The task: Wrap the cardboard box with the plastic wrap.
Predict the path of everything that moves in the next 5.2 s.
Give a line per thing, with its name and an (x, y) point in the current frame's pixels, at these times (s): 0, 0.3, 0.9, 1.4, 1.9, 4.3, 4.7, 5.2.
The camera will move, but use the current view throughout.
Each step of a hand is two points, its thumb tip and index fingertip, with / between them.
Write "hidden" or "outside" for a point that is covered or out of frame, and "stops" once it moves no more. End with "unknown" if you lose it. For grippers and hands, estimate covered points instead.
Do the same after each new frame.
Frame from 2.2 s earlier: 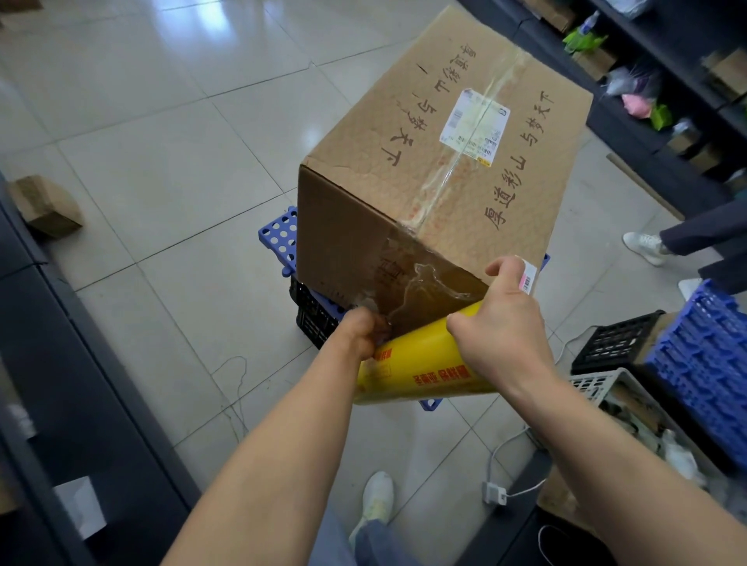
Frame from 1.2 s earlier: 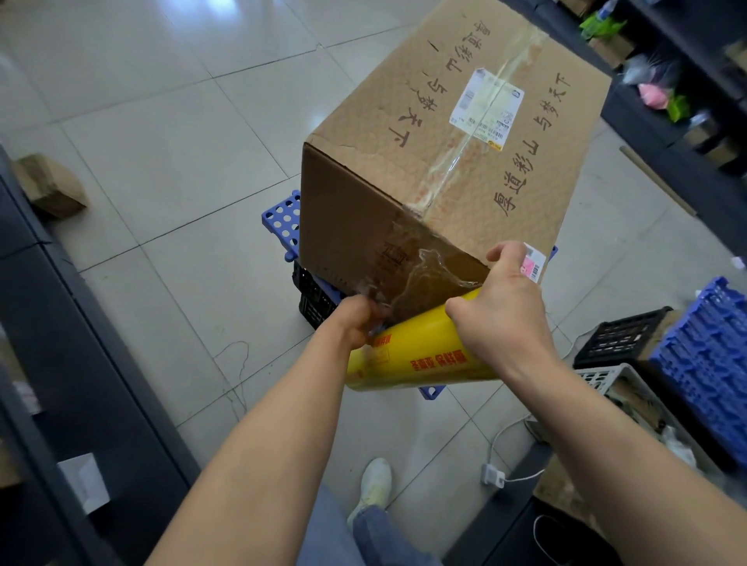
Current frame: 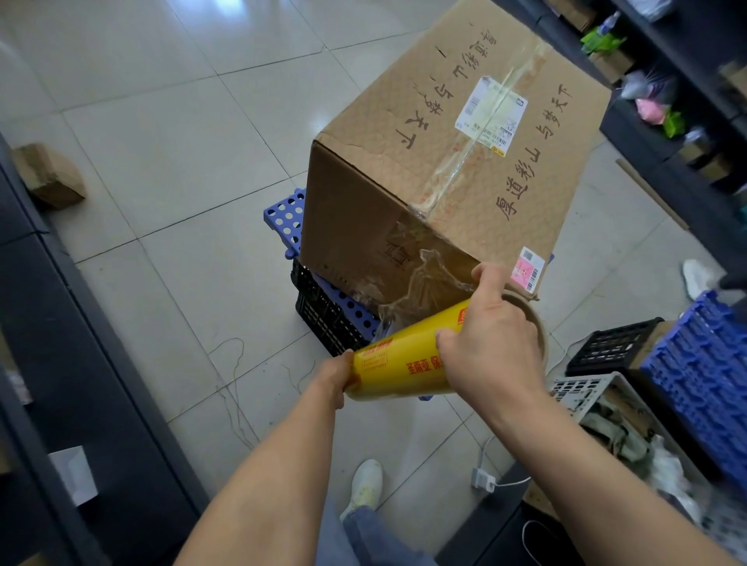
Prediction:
yellow roll of plastic wrap: (432, 350) (436, 350) (450, 359) (483, 382) (509, 350) (527, 354) (530, 352) (535, 354)
left hand: (352, 350)/(344, 367) (365, 339)/(367, 340) (415, 306)/(402, 312) (414, 304)/(405, 315) (414, 304)/(406, 313) (397, 313)/(396, 311) (406, 297)/(400, 294) (426, 269)/(427, 272)
right hand: (458, 316)/(478, 263) (465, 312)/(486, 266) (482, 330)/(510, 272) (532, 330)/(558, 276) (548, 294)/(576, 257) (532, 306)/(546, 263) stops

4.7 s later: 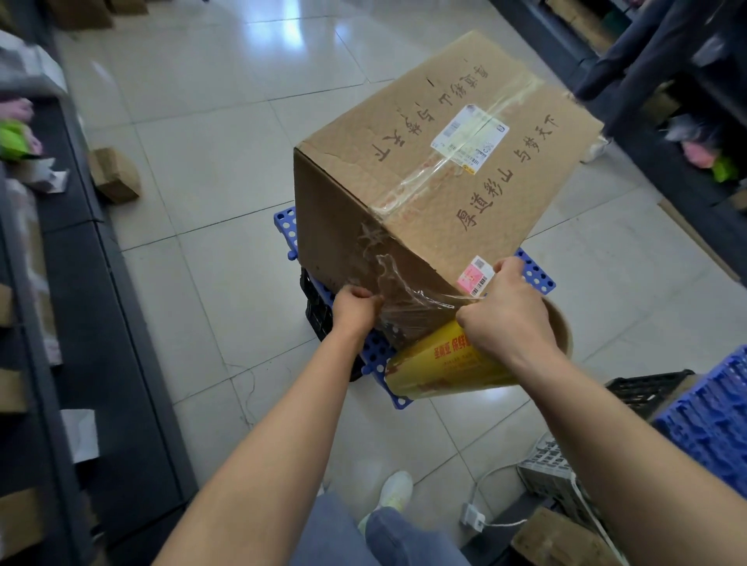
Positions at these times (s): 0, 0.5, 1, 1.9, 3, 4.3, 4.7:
yellow roll of plastic wrap: (467, 354) (469, 355) (468, 358) (480, 360) (491, 336) (493, 346) (489, 344)
left hand: (379, 299)/(372, 295) (390, 271)/(387, 272) (382, 278)/(373, 273) (412, 278)/(398, 270) (399, 354)/(393, 348) (366, 318)/(362, 312) (363, 318)/(360, 307)
right hand: (471, 309)/(492, 270) (467, 308)/(493, 270) (468, 308)/(495, 270) (506, 325)/(538, 237) (504, 294)/(524, 222) (498, 290)/(518, 216) (494, 291)/(515, 220)

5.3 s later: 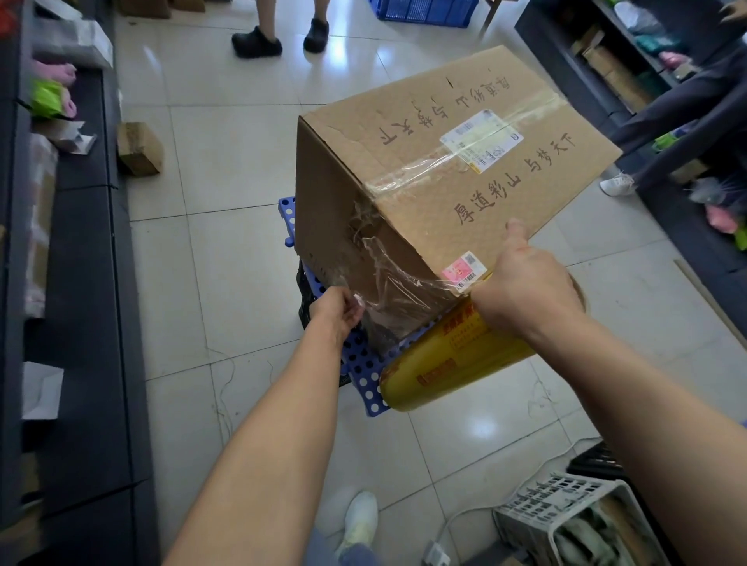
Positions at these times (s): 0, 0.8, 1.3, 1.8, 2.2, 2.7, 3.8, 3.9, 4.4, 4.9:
yellow roll of plastic wrap: (467, 347) (470, 342) (471, 346) (472, 353) (470, 345) (471, 344) (474, 337) (486, 334) (536, 337) (526, 345)
left hand: (352, 306)/(353, 296) (350, 297)/(349, 295) (345, 288)/(336, 285) (338, 318)/(345, 311) (394, 376)/(396, 375) (400, 358)/(395, 365) (407, 377)/(414, 376) (420, 375)/(434, 377) (394, 363)/(377, 355) (368, 342)/(360, 331)
right hand: (474, 283)/(517, 212) (478, 281)/(514, 213) (475, 279)/(514, 215) (484, 279)/(518, 217) (484, 284)/(506, 233) (476, 282)/(507, 213) (504, 317)/(470, 248) (513, 315)/(477, 251) (519, 301)/(480, 249) (507, 307)/(470, 248)

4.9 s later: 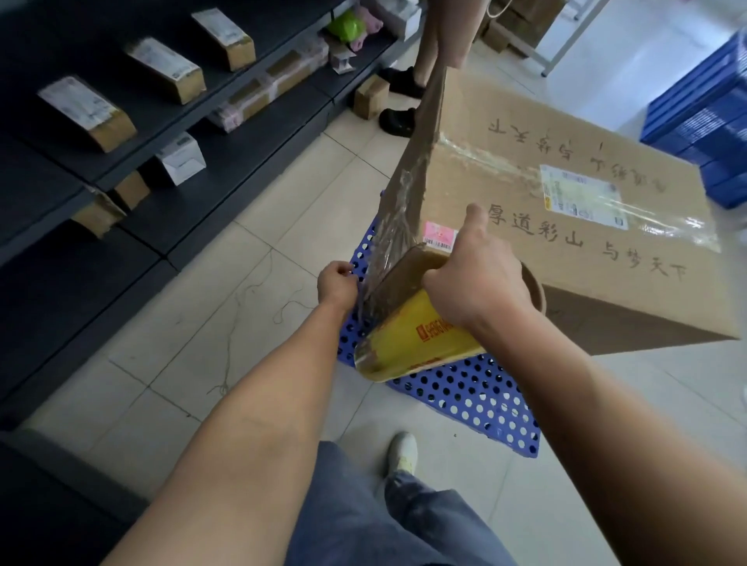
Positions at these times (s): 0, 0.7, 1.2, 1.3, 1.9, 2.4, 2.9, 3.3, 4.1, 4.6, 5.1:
yellow roll of plastic wrap: (432, 330) (425, 319) (425, 323) (424, 324) (436, 328) (426, 332) (438, 339) (458, 342) (490, 355) (515, 371) (535, 387)
left hand: (353, 281)/(357, 270) (361, 271)/(375, 268) (352, 275)/(359, 262) (342, 289)/(345, 281) (361, 336)/(365, 340) (369, 341)/(369, 348) (373, 339)/(377, 350) (393, 343)/(393, 352) (429, 373)/(428, 381) (443, 388)/(442, 391) (453, 400)/(459, 401)
right hand: (442, 276)/(459, 212) (429, 267)/(467, 205) (436, 272)/(466, 207) (439, 273)/(462, 208) (444, 272)/(462, 219) (447, 306)/(435, 220) (447, 306)/(448, 258) (467, 299)/(483, 254) (534, 349)/(517, 270) (549, 330)/(556, 274) (600, 352)/(596, 296)

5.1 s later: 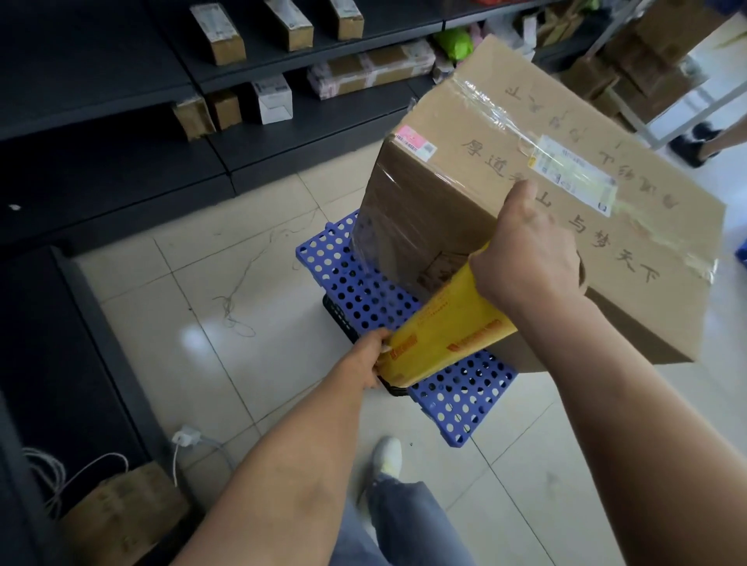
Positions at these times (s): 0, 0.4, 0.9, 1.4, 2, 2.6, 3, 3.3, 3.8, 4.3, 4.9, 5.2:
yellow roll of plastic wrap: (458, 321) (472, 322) (492, 347) (514, 362) (540, 385) (573, 399) (603, 416) (604, 414) (641, 421) (648, 407) (657, 374) (660, 367)
left hand: (392, 334)/(399, 343) (407, 337)/(411, 349) (420, 354)/(425, 369) (428, 365)/(416, 380) (453, 403)/(451, 406) (486, 418)/(470, 425) (514, 427)/(514, 431) (513, 430)/(503, 434) (551, 430)/(547, 424) (560, 431)/(548, 425) (580, 412)/(568, 403) (583, 411)/(561, 411)
right hand: (500, 253)/(515, 202) (528, 282)/(523, 227) (536, 317)/(558, 259) (587, 340)/(615, 289) (595, 344)/(635, 343) (643, 385)/(663, 351) (680, 395)/(699, 369) (690, 410)/(700, 391) (741, 444)/outside outside outside outside/(746, 329)

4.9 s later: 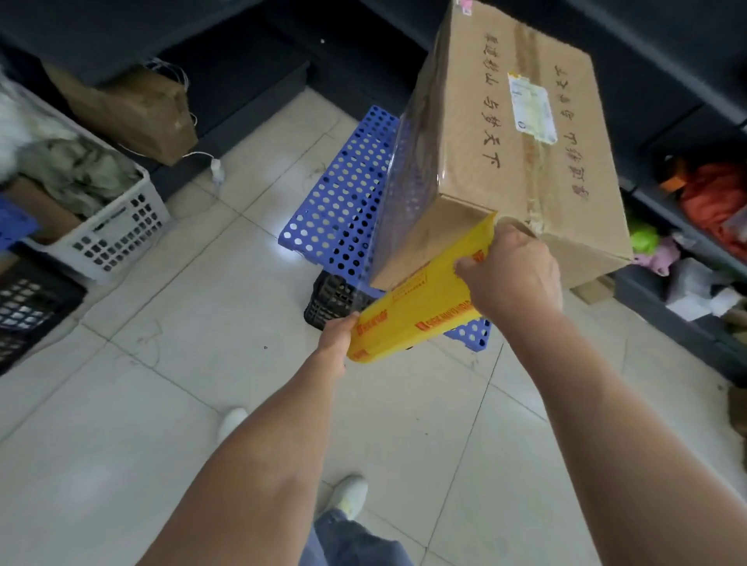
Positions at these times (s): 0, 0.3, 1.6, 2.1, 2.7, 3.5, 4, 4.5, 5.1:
yellow roll of plastic wrap: (427, 299) (437, 308) (482, 331) (508, 331) (542, 348) (594, 340) (606, 320) (616, 288) (611, 271)
left hand: (357, 312)/(361, 320) (359, 319)/(351, 326) (406, 361)/(396, 372) (429, 367)/(412, 384) (469, 388)/(454, 393) (519, 390)/(520, 386) (545, 372)/(523, 378) (563, 341)/(540, 345) (563, 324)/(542, 326)
right hand: (470, 251)/(493, 247) (476, 245)/(506, 246) (522, 305)/(552, 300) (561, 305)/(570, 281) (609, 331)/(613, 289) (666, 320)/(662, 284) (672, 297)/(665, 250) (697, 268)/(684, 236) (684, 256)/(677, 232)

